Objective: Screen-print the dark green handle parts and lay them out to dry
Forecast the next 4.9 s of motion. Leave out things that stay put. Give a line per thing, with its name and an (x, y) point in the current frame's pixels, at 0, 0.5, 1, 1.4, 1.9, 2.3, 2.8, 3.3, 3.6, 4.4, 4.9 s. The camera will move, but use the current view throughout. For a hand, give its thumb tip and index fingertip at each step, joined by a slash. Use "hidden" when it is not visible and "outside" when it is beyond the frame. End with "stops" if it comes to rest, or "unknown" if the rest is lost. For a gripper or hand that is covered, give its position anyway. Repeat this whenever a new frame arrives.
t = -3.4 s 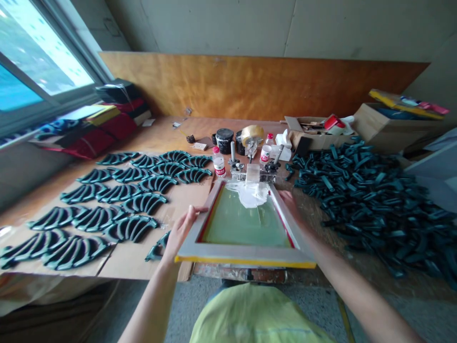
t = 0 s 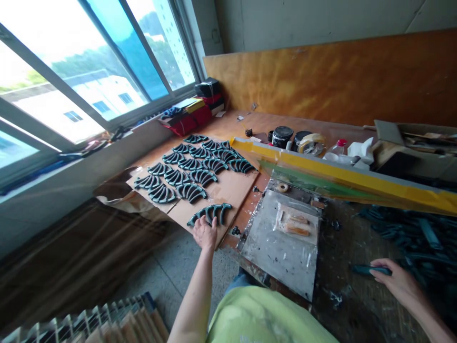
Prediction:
screen printing frame: (332, 181) (332, 181) (332, 181) (332, 181) (332, 181) (295, 216) (275, 235) (275, 235) (275, 236) (303, 166) (303, 166)
small squeegee: hidden hidden hidden hidden hidden (305, 180) (300, 195) (293, 214) (296, 200) hidden hidden
bunch of dark green handles: (212, 213) (211, 211) (235, 178) (233, 177) stops
dark green handle: (195, 220) (195, 215) (222, 178) (220, 176) hidden hidden hidden hidden hidden hidden hidden
dark green handle: hidden (366, 272) (367, 274) (359, 261) (290, 219) hidden hidden hidden hidden (279, 216) (249, 216)
left hand: (218, 217)/(210, 216) (222, 214)/(214, 214) (240, 188)/(234, 183) (239, 184)/(233, 177) (250, 174)/(249, 173) unknown

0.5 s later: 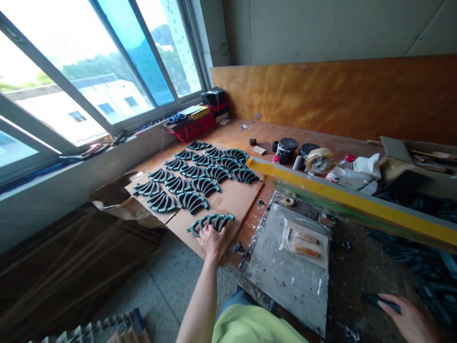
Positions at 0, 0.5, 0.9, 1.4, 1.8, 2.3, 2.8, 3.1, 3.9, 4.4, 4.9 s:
screen printing frame: (343, 205) (343, 205) (343, 205) (343, 205) (305, 239) (284, 258) (284, 257) (286, 261) (335, 197) stops
small squeegee: hidden hidden hidden hidden (312, 194) (306, 210) (300, 231) (303, 216) hidden hidden hidden
bunch of dark green handles: (213, 223) (239, 188) stops
dark green handle: (196, 228) (225, 188) (223, 186) hidden hidden hidden hidden hidden hidden hidden hidden
dark green handle: (381, 301) (382, 304) (375, 290) (298, 238) hidden hidden hidden hidden (288, 235) (255, 233) (226, 231)
dark green handle: hidden hidden hidden hidden hidden hidden hidden hidden hidden outside (326, 252)
left hand: (224, 227)/(216, 227) (243, 199)/(238, 194) (243, 195)/(237, 187) (258, 188)/(256, 186) unknown
right hand: (382, 298)/(379, 298) (387, 305)/(386, 309) (372, 292)/(371, 291) (307, 247)/(299, 237) unknown

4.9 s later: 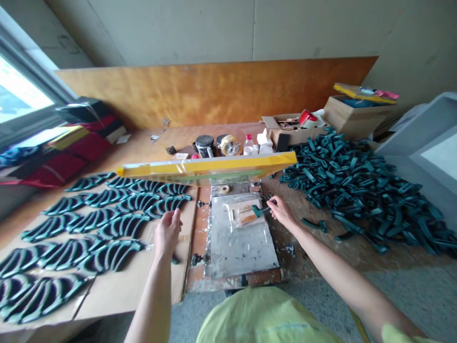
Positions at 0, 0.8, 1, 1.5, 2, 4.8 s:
screen printing frame: (211, 169) (215, 169) (216, 169) (225, 228) (231, 236) hidden
small squeegee: hidden hidden hidden (235, 178) (238, 204) (234, 178)
dark green handle: (261, 211) (236, 218) (237, 217) hidden hidden (154, 260)
left hand: (181, 212)/(180, 218) (165, 178)/(177, 188) (165, 178)/(177, 188) (180, 218)/(190, 215) (201, 233)/(198, 226) unknown
right hand: (270, 202)/(270, 204) (238, 220)/(234, 212) (237, 220)/(230, 214) (261, 184)/(259, 176) (244, 206)/(240, 207) (259, 187)/(255, 184)

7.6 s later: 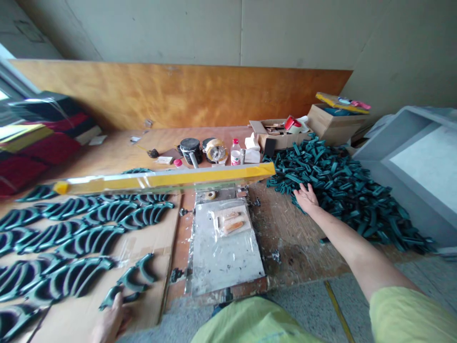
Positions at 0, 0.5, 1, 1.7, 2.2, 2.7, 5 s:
screen printing frame: (171, 180) (171, 180) (222, 229) (224, 242) (224, 242) (222, 220) (222, 222)
small squeegee: (218, 185) (218, 185) (218, 185) (224, 222) (227, 225) (222, 179) (222, 179)
dark green handle: hidden (224, 221) hidden hidden hidden hidden (75, 321)
right hand: (300, 196)/(295, 196) (237, 220)/(233, 217) unknown

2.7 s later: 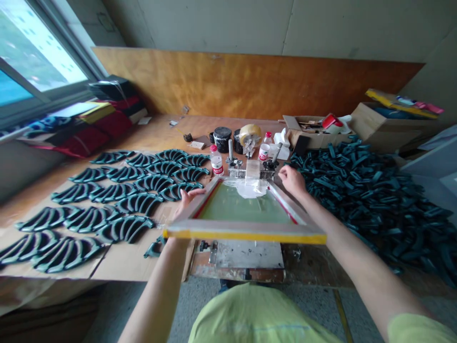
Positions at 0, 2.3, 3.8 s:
screen printing frame: (244, 209) (245, 211) (240, 230)
left hand: (182, 191)/(204, 191) (185, 195)/(200, 198) (197, 214)/(205, 213)
right hand: (278, 175)/(277, 173) (273, 195)/(269, 196) (256, 177)/(254, 165)

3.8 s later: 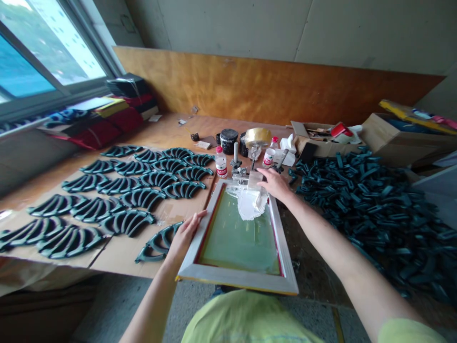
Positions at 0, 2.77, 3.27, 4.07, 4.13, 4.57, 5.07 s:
screen printing frame: (239, 234) (265, 167) (265, 167) (249, 204) (245, 221) (240, 235) (240, 232)
small squeegee: (255, 181) hidden hidden (256, 174) (256, 174) (253, 191) (248, 209)
dark green handle: (176, 229) (191, 215) (188, 205) (187, 207) stops
dark green handle: (166, 235) (181, 217) (180, 205) (179, 207) stops
dark green handle: (158, 241) (172, 218) (172, 204) (172, 207) stops
dark green handle: (150, 248) (164, 222) (164, 207) stops
dark green handle: hidden (310, 203) (256, 216) hidden hidden hidden hidden
left hand: (198, 214)/(205, 213) (188, 228)/(178, 225) (185, 214)/(176, 207) (190, 181)/(208, 189) (194, 195)/(209, 199) (212, 225)/(210, 216) (211, 226)/(212, 219)
right hand: (260, 182)/(258, 169) (308, 211)/(309, 206) (263, 218)/(259, 215) unknown

